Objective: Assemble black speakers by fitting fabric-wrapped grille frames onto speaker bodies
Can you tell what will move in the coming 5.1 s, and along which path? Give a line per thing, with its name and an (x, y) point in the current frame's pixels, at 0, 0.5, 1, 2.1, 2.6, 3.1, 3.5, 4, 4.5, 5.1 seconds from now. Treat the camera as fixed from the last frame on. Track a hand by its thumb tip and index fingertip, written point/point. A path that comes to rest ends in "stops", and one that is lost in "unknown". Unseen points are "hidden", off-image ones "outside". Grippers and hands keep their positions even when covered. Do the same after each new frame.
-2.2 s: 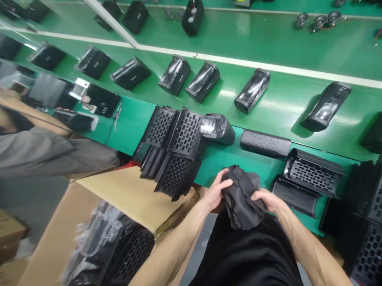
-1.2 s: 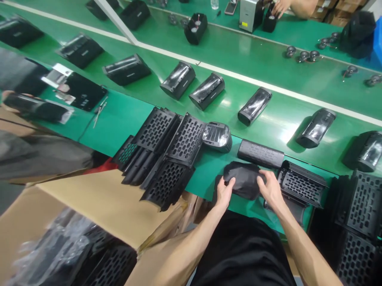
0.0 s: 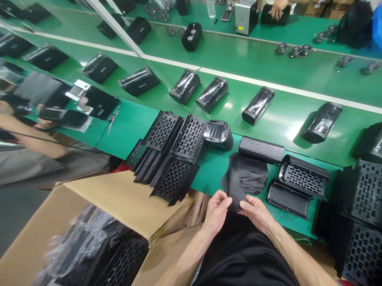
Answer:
black fabric sheet: (236, 189) (261, 202) (276, 221) (286, 208) (292, 202) (301, 180) (293, 182) (294, 181) (300, 182) (311, 184)
black plastic grille frame: (304, 177) (304, 177) (304, 177) (304, 177) (304, 177) (304, 177) (294, 184) (296, 182) (303, 184) (315, 185)
left hand: (230, 198)/(224, 202) (251, 195)/(252, 185) (261, 201)/(259, 207) (269, 196)/(277, 202) (275, 196)/(279, 193) (289, 172)/(292, 173) (280, 171)/(278, 170) (284, 165)/(278, 169) (295, 169)/(282, 166) (300, 166)/(285, 166)
right hand: (242, 203)/(238, 203) (278, 215)/(276, 215) (299, 235)/(296, 237) (304, 227)/(295, 220) (309, 221)/(299, 217) (318, 200)/(308, 195) (311, 188)/(314, 183) (316, 187)/(320, 183) (332, 185)/(323, 188) (347, 186)/(334, 187)

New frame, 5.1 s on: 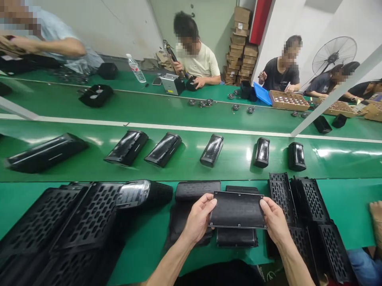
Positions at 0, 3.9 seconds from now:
black fabric sheet: (237, 211) (193, 199)
black plastic grille frame: (237, 211) (170, 213)
left hand: (218, 200)/(215, 202) (176, 218)/(173, 198)
right hand: (261, 200)/(258, 203) (279, 193)/(263, 175)

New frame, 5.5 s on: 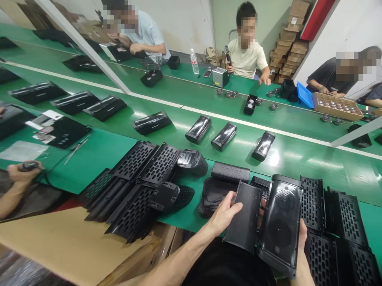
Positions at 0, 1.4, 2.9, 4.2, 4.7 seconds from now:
black fabric sheet: (245, 216) (234, 199) hidden hidden hidden
black plastic grille frame: (245, 217) (234, 200) (249, 190) (273, 209) (268, 205)
black speaker body: hidden (293, 213) (260, 184) (278, 188) (270, 194)
left hand: (242, 204)/(241, 202) (220, 179)/(245, 183) (239, 176)/(246, 165) (247, 176)/(259, 175) (247, 204)/(245, 163)

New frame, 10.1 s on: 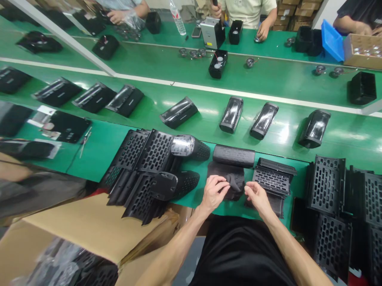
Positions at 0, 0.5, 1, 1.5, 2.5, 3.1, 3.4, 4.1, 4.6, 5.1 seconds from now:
black fabric sheet: (235, 184) (239, 215) (263, 201) (266, 180) (264, 190) (265, 194) (266, 194) (270, 196) (266, 197) (247, 161)
black plastic grille frame: (272, 180) (272, 180) (272, 180) (266, 183) (265, 191) (266, 195) (268, 195) (273, 196) (270, 197) (250, 158)
black speaker body: (314, 129) (314, 129) (314, 129) (314, 129) (314, 129) (314, 129) (314, 129) (314, 129) (314, 129) (333, 133)
left hand: (228, 185)/(230, 185) (235, 217)/(239, 195) (252, 192)/(249, 189) (253, 174)/(250, 175) (247, 176)/(240, 179) (251, 178)/(245, 177) (251, 180)/(246, 177) (251, 183)/(249, 175) (271, 170)/(276, 184) (237, 150)/(258, 161)
right hand: (243, 186)/(245, 185) (245, 209)/(245, 208) (278, 196)/(276, 198) (282, 183)/(286, 179) (285, 187)/(284, 188) (288, 194)/(287, 195) (290, 193)/(289, 197) (303, 193)/(297, 195) (296, 181)/(288, 187) (335, 129)/(338, 131)

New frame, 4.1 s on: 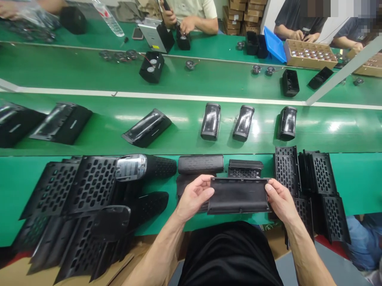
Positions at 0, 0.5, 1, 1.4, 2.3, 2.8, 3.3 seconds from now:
black fabric sheet: (238, 196) (233, 200) (212, 167) (219, 154) hidden hidden hidden
black plastic grille frame: (238, 197) (234, 200) (212, 164) (219, 151) (235, 168) (230, 164) (227, 175)
black speaker body: (288, 123) (288, 123) (287, 124) (278, 120) (244, 161) (231, 154) (226, 169)
left hand: (214, 190)/(215, 181) (234, 171)/(242, 183) (199, 158)/(224, 164) (204, 146)/(229, 144) (226, 163)/(243, 147) (217, 160)/(229, 135) (190, 174)/(188, 106)
right hand: (265, 185)/(263, 188) (257, 176)/(254, 183) (289, 120)/(292, 121) (273, 113)/(282, 111) (241, 160)/(251, 118) (242, 177)/(272, 117) (254, 189)/(275, 154)

